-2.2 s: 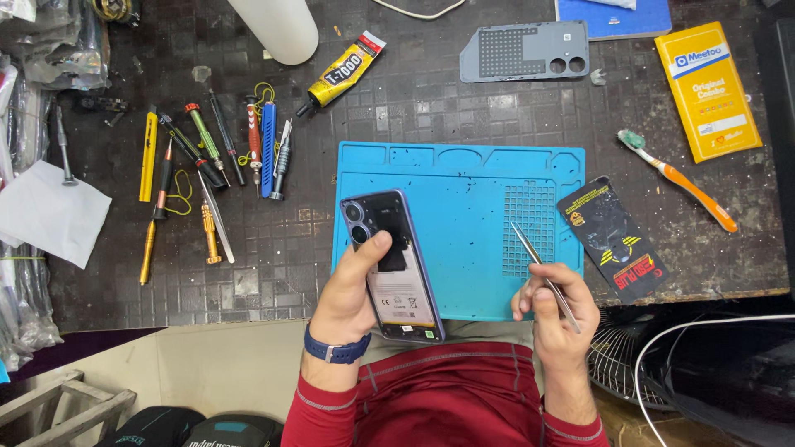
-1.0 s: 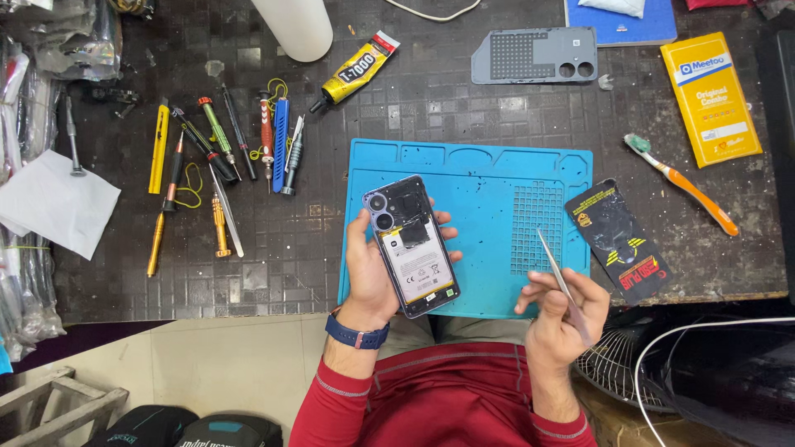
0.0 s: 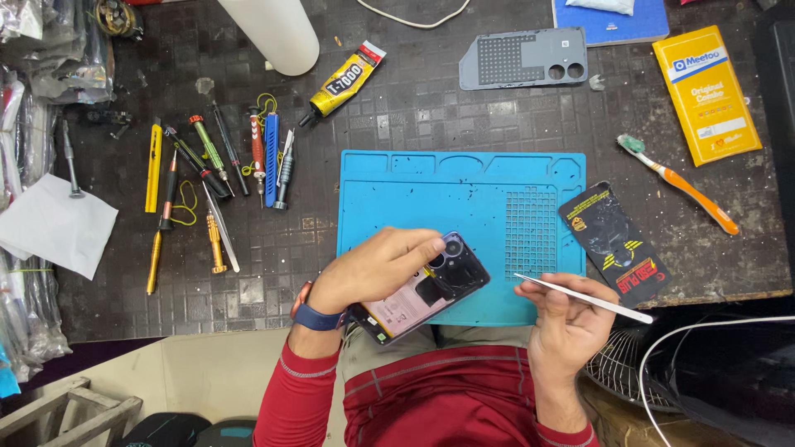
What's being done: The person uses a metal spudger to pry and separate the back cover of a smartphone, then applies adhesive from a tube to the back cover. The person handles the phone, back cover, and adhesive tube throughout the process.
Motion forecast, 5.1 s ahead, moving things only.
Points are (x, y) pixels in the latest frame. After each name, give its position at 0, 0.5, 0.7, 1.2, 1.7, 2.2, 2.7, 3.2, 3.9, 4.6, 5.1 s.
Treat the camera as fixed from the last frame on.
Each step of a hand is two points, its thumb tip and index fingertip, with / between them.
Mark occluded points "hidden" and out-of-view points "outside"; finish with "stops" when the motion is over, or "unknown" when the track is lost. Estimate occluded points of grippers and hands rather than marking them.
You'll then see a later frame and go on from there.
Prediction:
smartphone with exposed battery: (420, 289) (424, 264) (424, 268) (425, 268) (423, 268) (423, 268) (421, 267) (423, 268) (422, 267) (422, 266) (408, 266)
silver metal tweezers: (584, 298) (543, 303) (528, 291) (525, 277) (515, 281) (515, 279) (512, 282) (522, 275) (514, 277) (529, 254) (536, 263)
left hand: (437, 243)/(440, 258) (469, 292)/(464, 218) (469, 295)/(461, 224) (469, 297)/(462, 226) (468, 294)/(462, 224) (466, 294)/(462, 226) (466, 293)/(461, 224) (468, 294)/(462, 224) (467, 293)/(462, 224) (462, 295)/(463, 227) (482, 272)/(485, 247)
right hand: (556, 290)/(575, 279) (513, 285)/(523, 275) (501, 274)/(512, 268) (499, 262)/(506, 257) (491, 260)/(501, 259) (490, 259)/(499, 256) (486, 256)/(493, 254) (496, 260)/(510, 255) (490, 258)/(502, 257) (502, 248)/(509, 244) (507, 259)/(510, 253)

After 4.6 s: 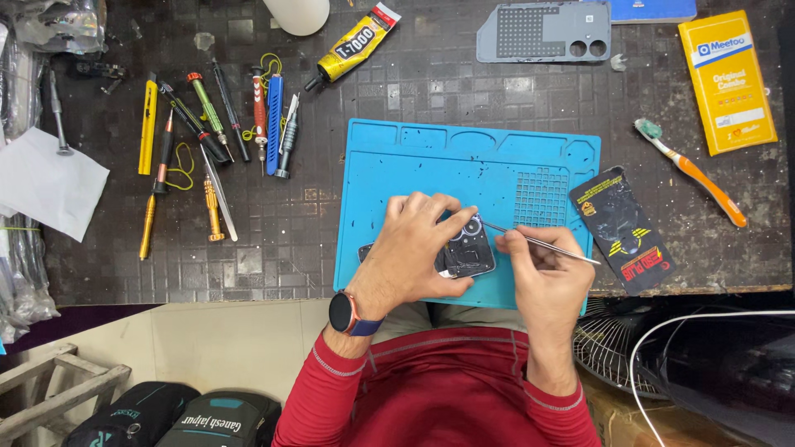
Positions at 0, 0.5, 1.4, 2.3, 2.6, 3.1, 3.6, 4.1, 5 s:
smartphone with exposed battery: (429, 251) (414, 250) stops
left hand: (468, 282)/(474, 212) (491, 260)/(496, 234) (503, 256)/(503, 232) (468, 295)/(468, 226) stops
right hand: (512, 236)/(519, 232) (515, 247)/(519, 241) (520, 252)/(513, 237) (512, 252)/(513, 237) (517, 252)/(516, 238) (520, 253)/(518, 236) (520, 250)/(518, 234) (518, 253)/(516, 237) (516, 257)/(515, 242)

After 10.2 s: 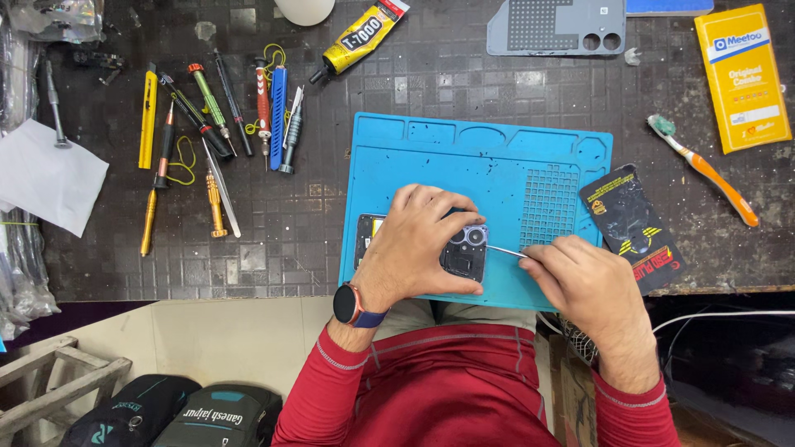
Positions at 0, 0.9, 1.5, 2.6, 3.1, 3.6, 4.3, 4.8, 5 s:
right hand: (523, 263)/(532, 252) (522, 267)/(533, 253) (523, 265)/(532, 255) (522, 270)/(529, 253) (527, 273)/(534, 255) (530, 278)/(535, 252) (531, 276)/(533, 251) stops

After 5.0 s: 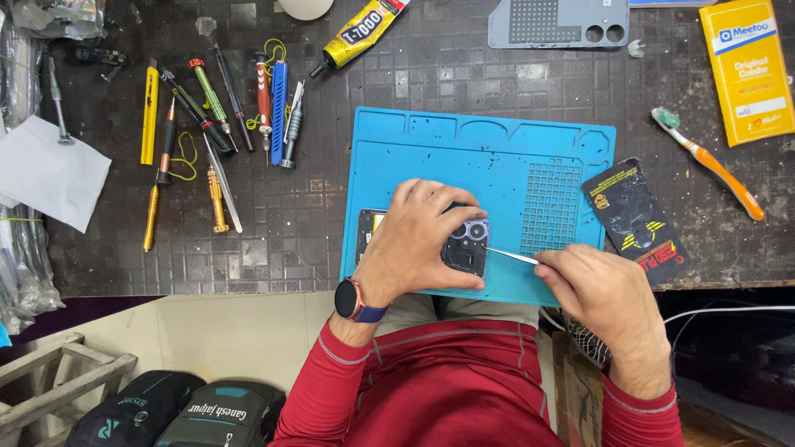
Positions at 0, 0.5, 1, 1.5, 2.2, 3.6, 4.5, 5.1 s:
silver metal tweezers: (543, 263) (542, 268) (535, 264) (524, 265) (520, 267) (621, 293) (652, 293) (619, 257)
left hand: (482, 291)/(477, 215) (483, 290)/(478, 215) (480, 264)/(480, 242) (462, 251)/(457, 245) (460, 256)/(453, 255) (423, 241)/(411, 246) (394, 253)/(362, 252) (255, 227)/(276, 245)
right hand: (537, 270)/(543, 256) (538, 275)/(546, 258) (532, 271)/(544, 260) (515, 271)/(529, 258) (510, 274)/(519, 255) (621, 292)/(629, 290) (642, 300)/(655, 288) (621, 262)/(629, 261)

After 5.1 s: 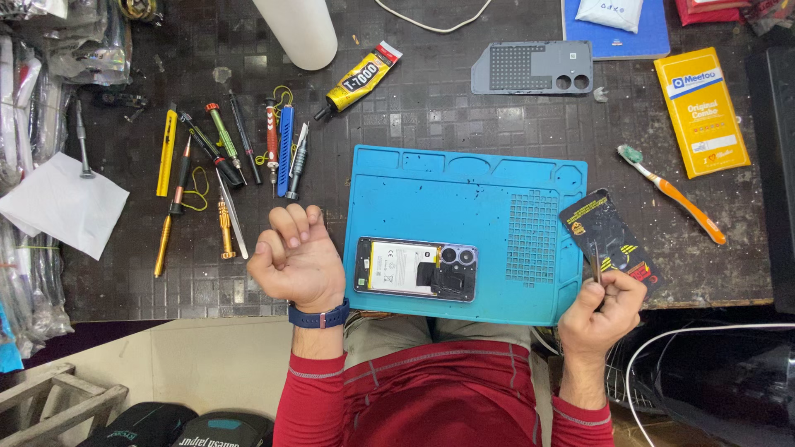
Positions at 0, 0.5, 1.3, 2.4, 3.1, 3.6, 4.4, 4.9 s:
smartphone with exposed battery: (416, 269) (416, 269) (414, 272) (445, 259) stops
silver metal tweezers: (598, 273) (587, 268) (578, 271) (552, 290) (564, 297) stops
grey phone back cover: (533, 68) (533, 68) (533, 68) (533, 68) (534, 85) (522, 109) (509, 81) (510, 85)
left hand: (267, 242)/(283, 260) (300, 224)/(315, 221) (442, 316)/(447, 250) (504, 141)/(508, 93) (522, 109)/(504, 85) (513, 143)/(497, 98) (496, 108)/(506, 80) (496, 102)/(491, 105)
right hand: (599, 278)/(607, 277) (590, 279)/(602, 279) (577, 277)/(595, 278) (517, 326)/(555, 288) (530, 315)/(560, 285) (534, 316)/(561, 289) stops

